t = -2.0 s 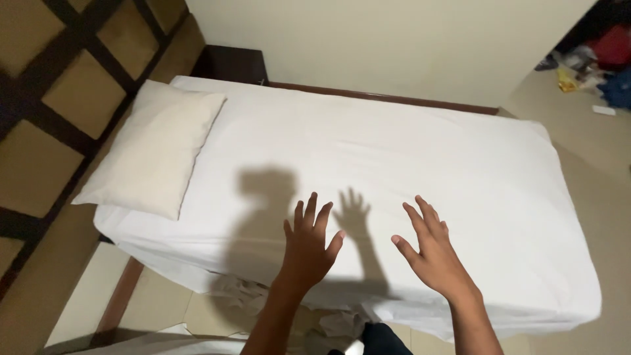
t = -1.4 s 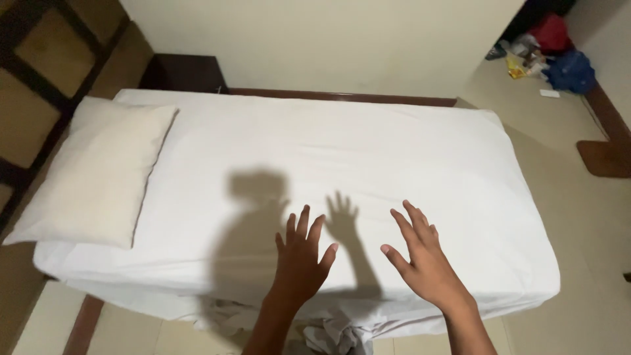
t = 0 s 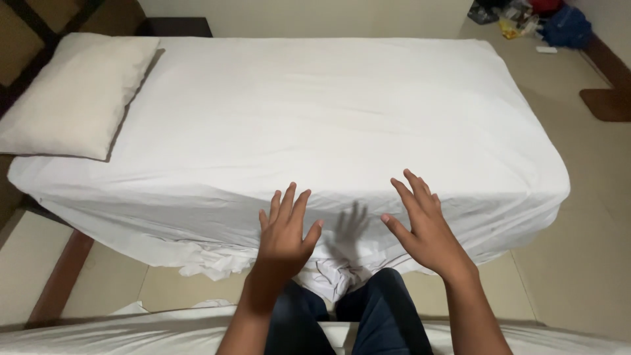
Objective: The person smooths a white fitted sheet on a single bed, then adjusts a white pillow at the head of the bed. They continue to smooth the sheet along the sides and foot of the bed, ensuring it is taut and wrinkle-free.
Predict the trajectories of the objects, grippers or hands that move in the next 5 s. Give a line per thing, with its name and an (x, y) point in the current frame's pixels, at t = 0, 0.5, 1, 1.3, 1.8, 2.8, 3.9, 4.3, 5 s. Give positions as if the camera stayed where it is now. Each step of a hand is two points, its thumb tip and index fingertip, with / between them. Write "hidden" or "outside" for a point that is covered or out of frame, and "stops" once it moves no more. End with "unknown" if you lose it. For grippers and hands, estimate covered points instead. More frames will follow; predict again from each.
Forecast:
white fitted bed sheet: (308, 120) (308, 120) (308, 120) (308, 120) (317, 112) (327, 113) (305, 110) (295, 111) (275, 106)
left hand: (319, 223)/(306, 193) (311, 236)/(299, 206) (306, 201)/(298, 182) (308, 185)/(306, 171) (315, 173)/(311, 170) (344, 190)/(342, 170) (284, 169)/(275, 150) (280, 172)/(271, 152) (250, 182)/(239, 154)
right hand: (385, 217)/(394, 181) (373, 229)/(384, 195) (345, 199)/(353, 173) (341, 187)/(345, 164) (350, 173)/(352, 167) (360, 191)/(370, 178) (300, 179)/(307, 157) (292, 174)/(303, 155) (249, 188)/(254, 155)

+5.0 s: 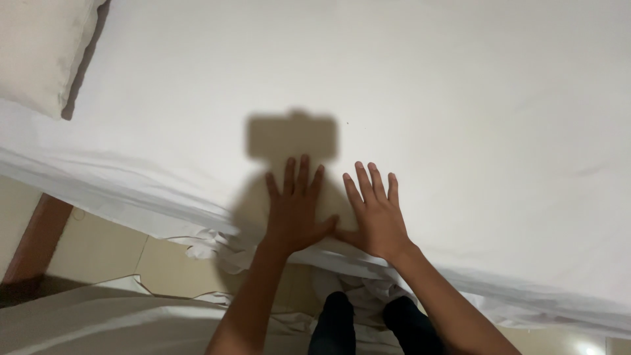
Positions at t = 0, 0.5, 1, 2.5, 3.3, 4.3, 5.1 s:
white fitted bed sheet: (429, 104) (443, 92) (464, 98) (501, 216) stops
left hand: (335, 220)/(318, 166) (333, 224)/(330, 167) (391, 254)/(400, 183) outside outside outside outside
right hand: (334, 233)/(346, 175) (347, 231)/(353, 179) (415, 263)/(430, 184) outside outside outside unknown

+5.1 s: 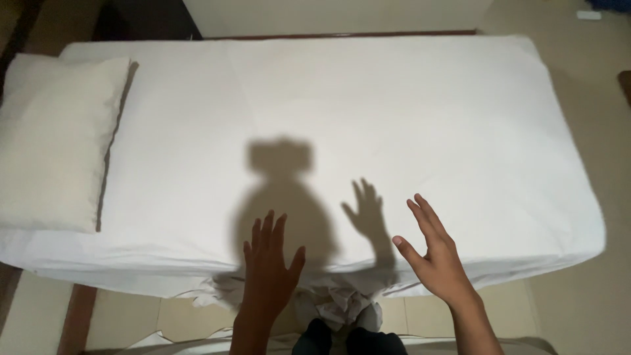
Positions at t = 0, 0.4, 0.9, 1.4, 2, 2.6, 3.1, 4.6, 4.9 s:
left hand: (303, 250)/(282, 215) (325, 229)/(301, 190) (340, 231)/(321, 189) (376, 229)/(350, 189) (406, 229)/(376, 192) (402, 230)/(375, 193) (418, 236)/(381, 204) (503, 338)/(449, 311) (516, 334)/(463, 308)
right hand: (394, 235)/(408, 199) (417, 212)/(428, 172) (436, 225)/(448, 182) (476, 213)/(479, 169) (498, 204)/(491, 162) (489, 208)/(487, 165) (483, 210)/(477, 164) (551, 270)/(529, 215) (563, 265)/(540, 210)

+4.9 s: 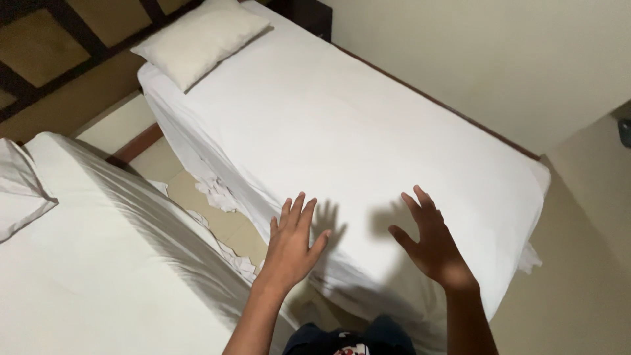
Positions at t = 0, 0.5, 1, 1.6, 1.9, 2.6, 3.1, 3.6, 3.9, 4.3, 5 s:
left hand: (326, 233)/(311, 201) (369, 241)/(347, 211) (393, 258)/(365, 228) (434, 335)/(407, 293) (465, 344)/(435, 300) outside/(602, 299) outside/(612, 321) outside/(610, 344) outside outside outside
right hand: (391, 228)/(406, 195) (431, 225)/(434, 191) (446, 238)/(442, 201) (499, 319)/(498, 272) (529, 331)/(528, 283) outside outside outside outside outside outside

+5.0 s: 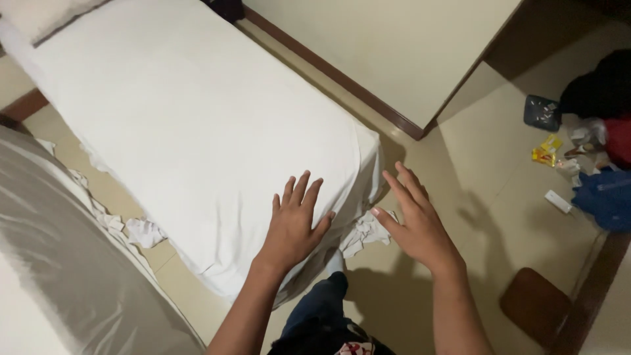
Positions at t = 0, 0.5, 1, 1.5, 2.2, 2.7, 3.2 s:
left hand: (330, 215)/(318, 181) (344, 189)/(332, 155) (370, 156)/(355, 127) (388, 136)/(367, 111) (385, 127)/(363, 103) (328, 141)/(301, 120) (309, 137)/(279, 122)
right hand: (375, 211)/(387, 172) (385, 186)/(397, 150) (406, 147)/(411, 113) (416, 121)/(414, 89) (413, 111)/(409, 79) (351, 121)/(343, 88) (334, 110)/(318, 80)

